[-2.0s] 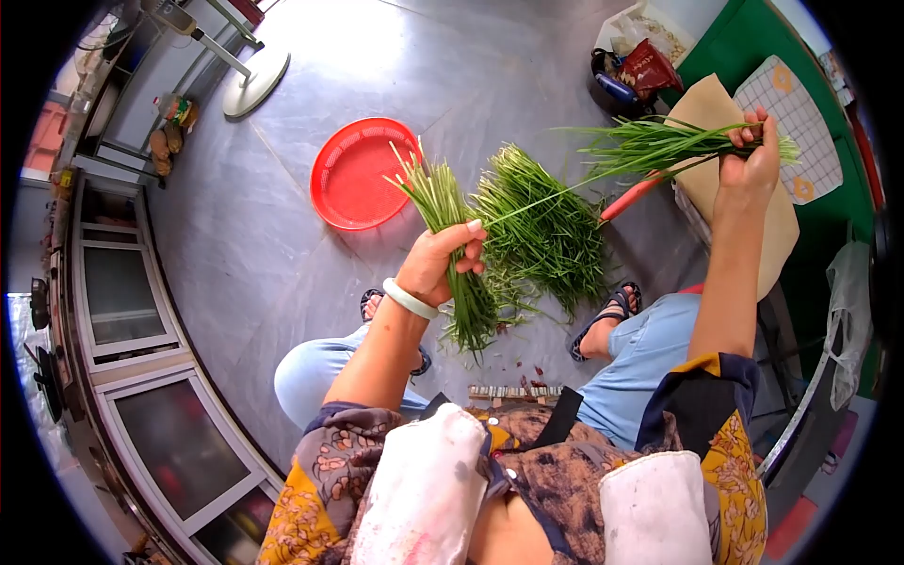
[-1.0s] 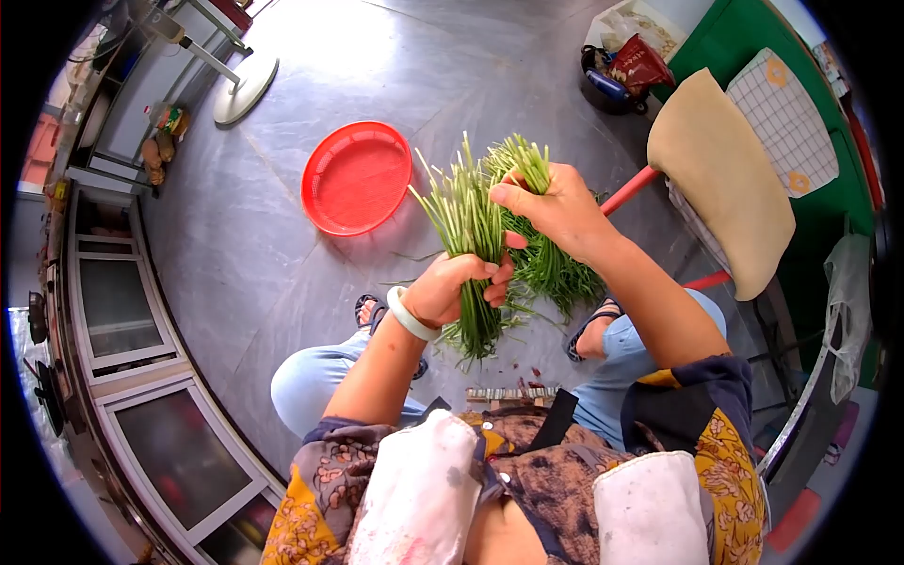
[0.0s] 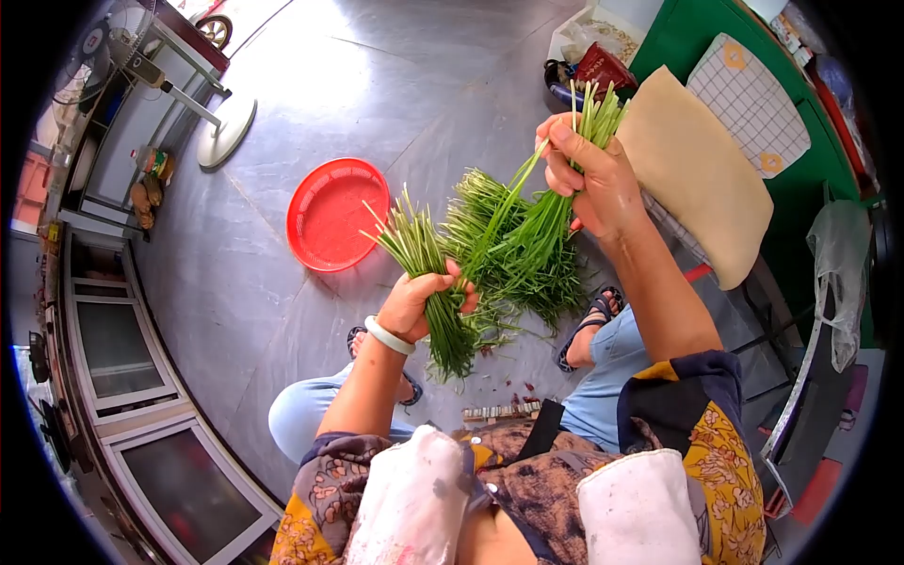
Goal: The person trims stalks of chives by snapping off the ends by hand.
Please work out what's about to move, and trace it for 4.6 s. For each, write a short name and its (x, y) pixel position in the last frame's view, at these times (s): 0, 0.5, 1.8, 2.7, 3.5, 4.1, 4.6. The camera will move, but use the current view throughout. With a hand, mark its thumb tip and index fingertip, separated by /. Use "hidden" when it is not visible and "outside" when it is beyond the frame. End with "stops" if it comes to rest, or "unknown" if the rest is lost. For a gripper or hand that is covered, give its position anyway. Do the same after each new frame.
bunch of chives with pale uneven ends: (431, 282) (389, 280) (426, 254) (419, 258) (421, 262) (408, 268) (427, 266)
bunch of trimmed green chives: (568, 181) (625, 156) (509, 224) (503, 234) (517, 209) (525, 224) (499, 241)
left hand: (448, 277)/(456, 269) (401, 271)/(407, 265) (464, 251)/(460, 245) (449, 255)/(451, 251) (451, 265)/(458, 257) (431, 261)/(443, 251) (454, 267)/(463, 252)
right hand: (560, 127)/(544, 133) (667, 84)/(647, 82) (471, 196)/(472, 198) (464, 228)/(466, 232) (491, 197)/(499, 197) (501, 237)/(502, 237) (459, 228)/(463, 242)

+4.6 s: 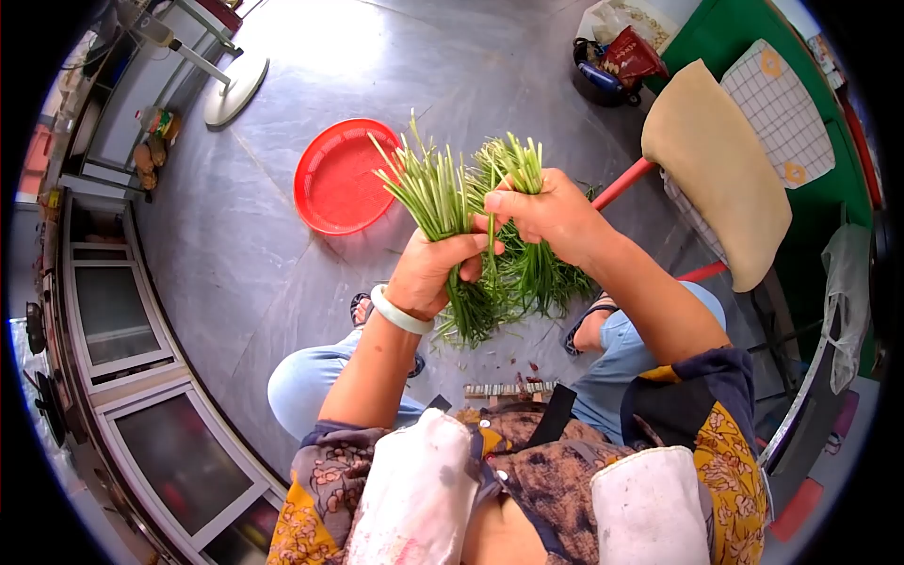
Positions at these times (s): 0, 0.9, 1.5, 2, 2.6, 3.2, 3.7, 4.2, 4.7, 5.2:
bunch of trimmed green chives: (533, 215) (539, 214) (540, 215) (528, 227) (534, 223) (551, 210) (531, 220) (530, 222) (530, 225) (525, 227)
left hand: (481, 238)/(491, 222) (489, 249)/(490, 237) (480, 241)/(487, 235) (480, 231)/(480, 224) (476, 231)/(483, 221) (459, 223)/(464, 222) (484, 230)/(486, 225) (480, 231)/(485, 228) (477, 231)/(481, 234) unknown
right hand: (492, 197)/(493, 211) (509, 176)/(508, 190) (506, 185)/(500, 185) (494, 221)/(484, 222) (506, 203)/(504, 209) (514, 217)/(521, 219) (488, 215)/(492, 229) (494, 220)/(487, 230) (495, 217)/(494, 221) (499, 226)/(499, 219)

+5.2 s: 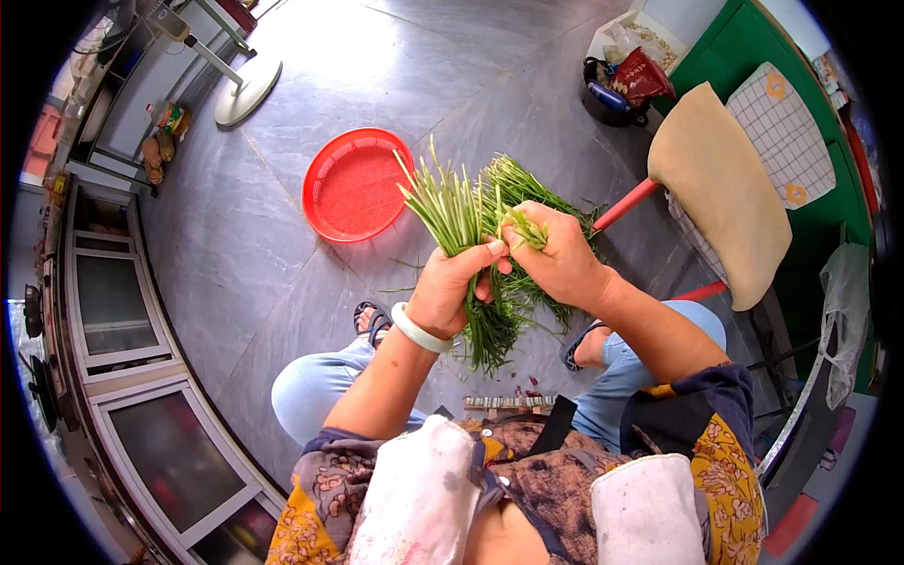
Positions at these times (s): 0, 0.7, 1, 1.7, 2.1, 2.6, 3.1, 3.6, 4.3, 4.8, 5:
bunch of chives with pale uneven ends: (456, 250) (452, 249) (452, 248) (440, 246) (469, 251) (479, 264) (463, 259) (434, 253) (475, 257) (485, 264) (488, 264)
bunch of trimmed green chives: (537, 243) (551, 229) (560, 228) (567, 248) (541, 236) (608, 191) (636, 176) (631, 176) (568, 222) (557, 226) (554, 226)
right hand: (512, 241)/(512, 234) (525, 228)/(521, 230) (542, 200)/(537, 206) (541, 262)/(544, 260) (522, 206)/(509, 215) (665, 106)/(650, 116) (703, 107)/(688, 111) (675, 106)/(650, 111) (533, 206)/(526, 208) (522, 214)/(515, 222) (520, 212)/(518, 223)

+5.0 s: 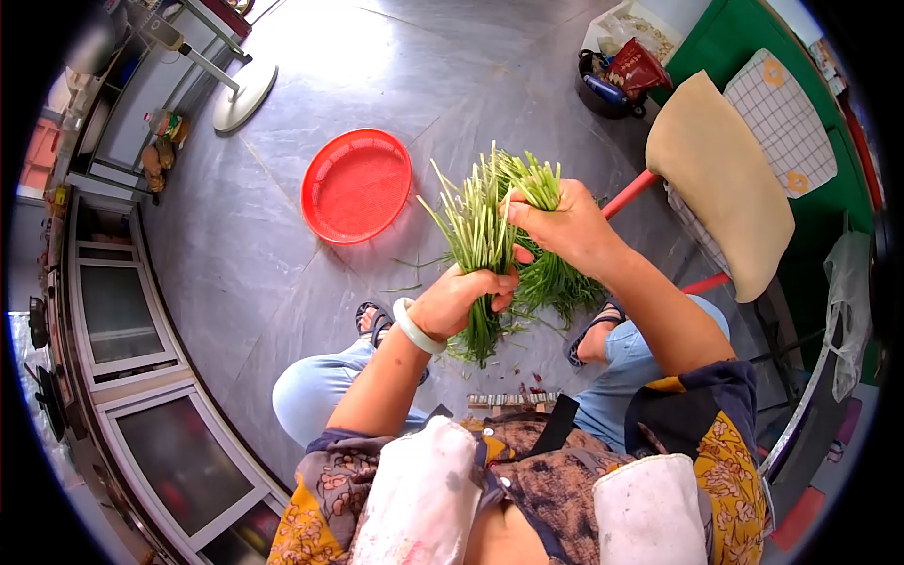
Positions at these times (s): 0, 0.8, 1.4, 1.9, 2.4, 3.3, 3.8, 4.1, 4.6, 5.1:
bunch of chives with pale uneven ends: (482, 263) (389, 242) (454, 239) (449, 243) (456, 243) (472, 258) (470, 263) (442, 250) (426, 257) (432, 249)
bunch of trimmed green chives: (547, 222) (651, 170) (550, 214) (559, 214) (559, 211) (602, 182) (611, 176) (612, 172) (618, 164) (639, 157)
left hand: (506, 284)/(528, 259) (409, 217)/(410, 217) (493, 234)/(496, 224) (486, 235)/(486, 233) (488, 238)/(492, 241) (505, 259)/(507, 263) (502, 263)/(503, 274) (457, 222)/(465, 235) (427, 217)/(438, 225) (456, 222)/(460, 232)
right hand: (511, 209)/(510, 220) (662, 102)/(657, 111) (521, 180)/(521, 196) (534, 169)/(531, 184) (534, 170)/(532, 184) (643, 96)/(627, 102) (664, 93)/(648, 97) (665, 94)/(648, 98) (673, 97)/(655, 100) (719, 95)/(699, 93)

